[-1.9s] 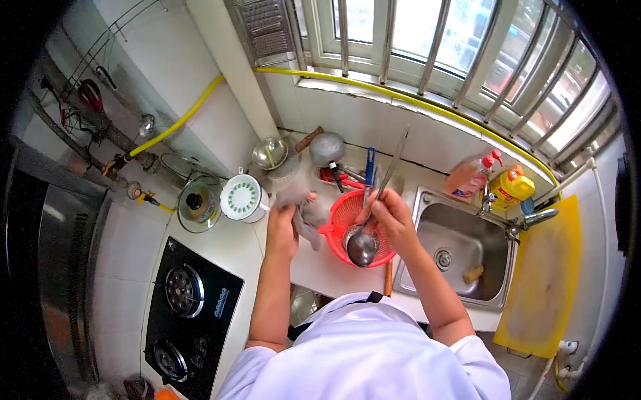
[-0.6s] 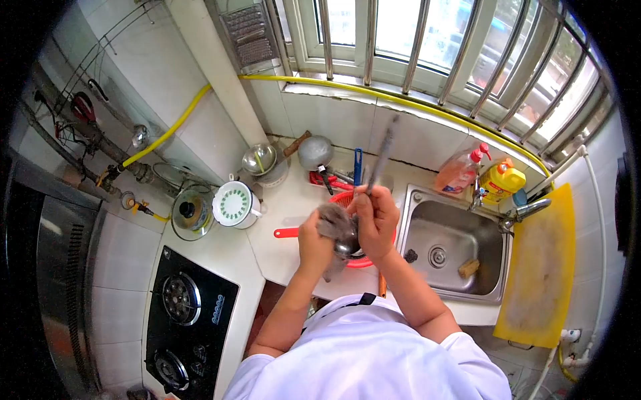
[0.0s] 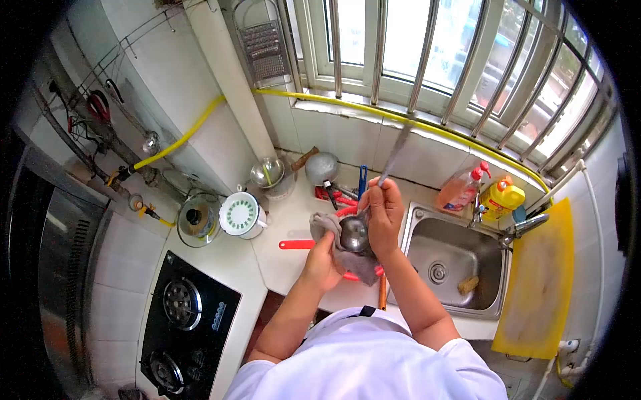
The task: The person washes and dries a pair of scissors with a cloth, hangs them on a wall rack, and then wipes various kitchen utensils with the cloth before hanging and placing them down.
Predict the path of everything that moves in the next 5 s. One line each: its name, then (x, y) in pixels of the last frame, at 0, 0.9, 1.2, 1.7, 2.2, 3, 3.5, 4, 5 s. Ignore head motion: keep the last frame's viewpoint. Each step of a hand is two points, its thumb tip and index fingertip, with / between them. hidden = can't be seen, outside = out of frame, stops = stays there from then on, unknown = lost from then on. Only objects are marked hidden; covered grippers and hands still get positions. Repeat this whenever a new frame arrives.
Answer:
grey cloth: (343, 250) (175, 249) (222, 275) (210, 277) (235, 284) (278, 278) (294, 275) (294, 276) (261, 242)
large steel ladle: (377, 188) (184, 156) (132, 116) stops
blue-handled perforated skimmer: (362, 187) (362, 187) (362, 187) (362, 187) (362, 187) (362, 187) (362, 187) (363, 192) (312, 191)
left hand: (328, 225)/(348, 216) (170, 240)/(168, 242) (211, 264)/(206, 258) (205, 267)/(203, 266) (231, 277)/(229, 271) (269, 271)/(269, 262) (281, 268)/(283, 258) (288, 271)/(290, 259) (239, 246)/(244, 221)
right hand: (377, 189)/(373, 185) (186, 162)/(189, 167) (130, 119)/(133, 125) (131, 117)/(136, 120) (144, 115)/(144, 104) (408, 205)/(404, 201) (362, 229)/(368, 223) (356, 216)/(363, 213) (339, 205)/(341, 200)

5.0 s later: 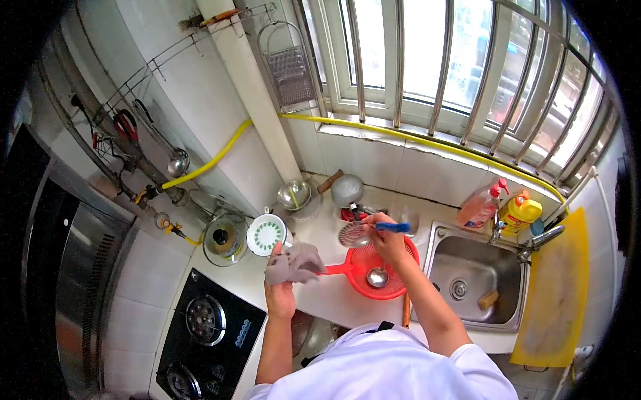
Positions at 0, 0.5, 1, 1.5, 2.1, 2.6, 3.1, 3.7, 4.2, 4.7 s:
grey cloth: (294, 264) (304, 217) (352, 199) (332, 189) (354, 208) (271, 181) (308, 240) (322, 233) (321, 243) (305, 265)
blue-handled perforated skimmer: (375, 230) (367, 219) (361, 257) (358, 252) (366, 258) (355, 257) (426, 165) (388, 176) (380, 170) (362, 166)
left hand: (275, 268)/(277, 244) (294, 228)/(278, 196) (339, 185)/(318, 158) (291, 177)/(306, 162) (357, 220)/(347, 204) (257, 160)/(250, 150) (284, 234)/(297, 219) (323, 229)/(335, 222) (346, 255)/(340, 241) (311, 267)/(303, 248)
right hand: (367, 228)/(369, 223) (364, 221)/(356, 224) (345, 246)/(343, 262) (355, 249)/(354, 268) (353, 246)/(344, 229) (351, 261)/(357, 271) (446, 149)/(424, 162) (391, 167)/(375, 177) (382, 165)/(363, 159) (366, 153)/(352, 155)

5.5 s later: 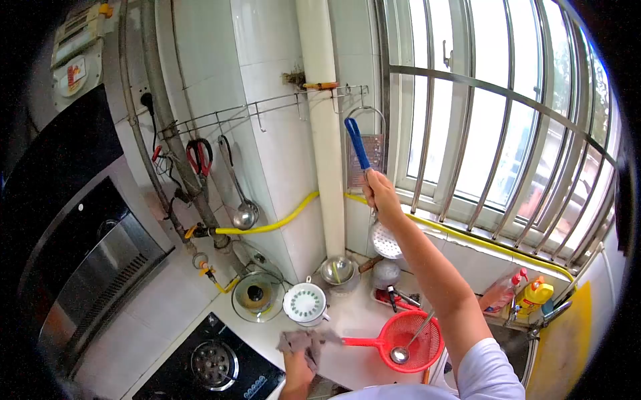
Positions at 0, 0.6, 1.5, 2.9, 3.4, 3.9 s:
grey cloth: (306, 345) (316, 345) (323, 364) (368, 365) (387, 357) (472, 317)
blue-handled perforated skimmer: (371, 186) (350, 171) (340, 167) stops
wooden-handled steel spatula: (426, 376) (426, 376) (426, 376) (432, 365) (475, 334) (461, 306)
left hand: (307, 339)/(303, 334) (319, 336)/(320, 340) (322, 356)/(323, 356) (365, 355)/(364, 355) (390, 350)/(394, 346) (470, 312)/(470, 302)
right hand: (370, 171)/(362, 184) (350, 152)/(343, 163) (412, 237)/(406, 236) (426, 374)/(433, 364) (463, 370)/(465, 365) (448, 365)/(453, 357)

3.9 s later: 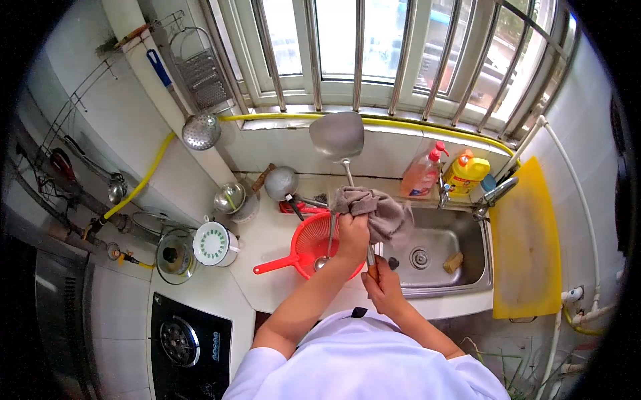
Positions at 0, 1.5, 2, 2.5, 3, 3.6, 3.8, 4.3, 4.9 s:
grey cloth: (373, 211) (283, 138) (306, 144) (306, 152) (309, 182) (351, 218) (327, 214) (309, 269) (199, 240)
wooden-handled steel spatula: (356, 200) (342, 233) (333, 224) (345, 232) (346, 180) (344, 183) (324, 182) (347, 235) (330, 178)
left hand: (367, 205)/(365, 193) (283, 144)/(284, 133) (321, 163)/(309, 133) (304, 140)/(304, 134) (299, 170)/(294, 152) (350, 222)/(347, 203) (327, 217)/(326, 201) (305, 272)/(315, 257) (183, 223)/(200, 220)
right hand: (365, 274)/(369, 262) (383, 304)/(378, 283) (376, 289)/(359, 293) (393, 309)/(382, 307) (358, 253)/(359, 250) (338, 249)/(337, 240) (350, 252)/(345, 236) (365, 233)/(366, 219) (345, 192)/(354, 191)

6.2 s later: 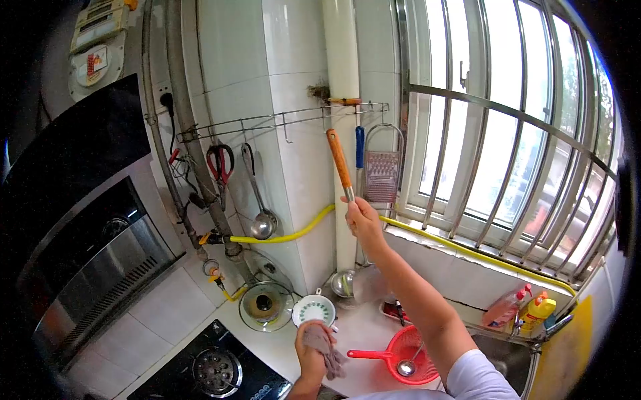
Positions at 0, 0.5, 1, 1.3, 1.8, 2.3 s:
grey cloth: (324, 347) (321, 371) (320, 372) (325, 375) (350, 380) (364, 369)
wooden-handled steel spatula: (352, 205) (339, 202) (334, 190) (331, 201) stops
left hand: (316, 329)/(320, 325) (319, 354)/(321, 352) (317, 356)/(320, 352) (323, 361)/(326, 355) (349, 381)/(351, 368) (347, 370)/(354, 358)
right hand: (352, 203)/(342, 200) (339, 193)/(328, 195) (333, 187)/(326, 187) (366, 215)/(364, 203) (458, 318)/(454, 315) (416, 345)/(416, 348)

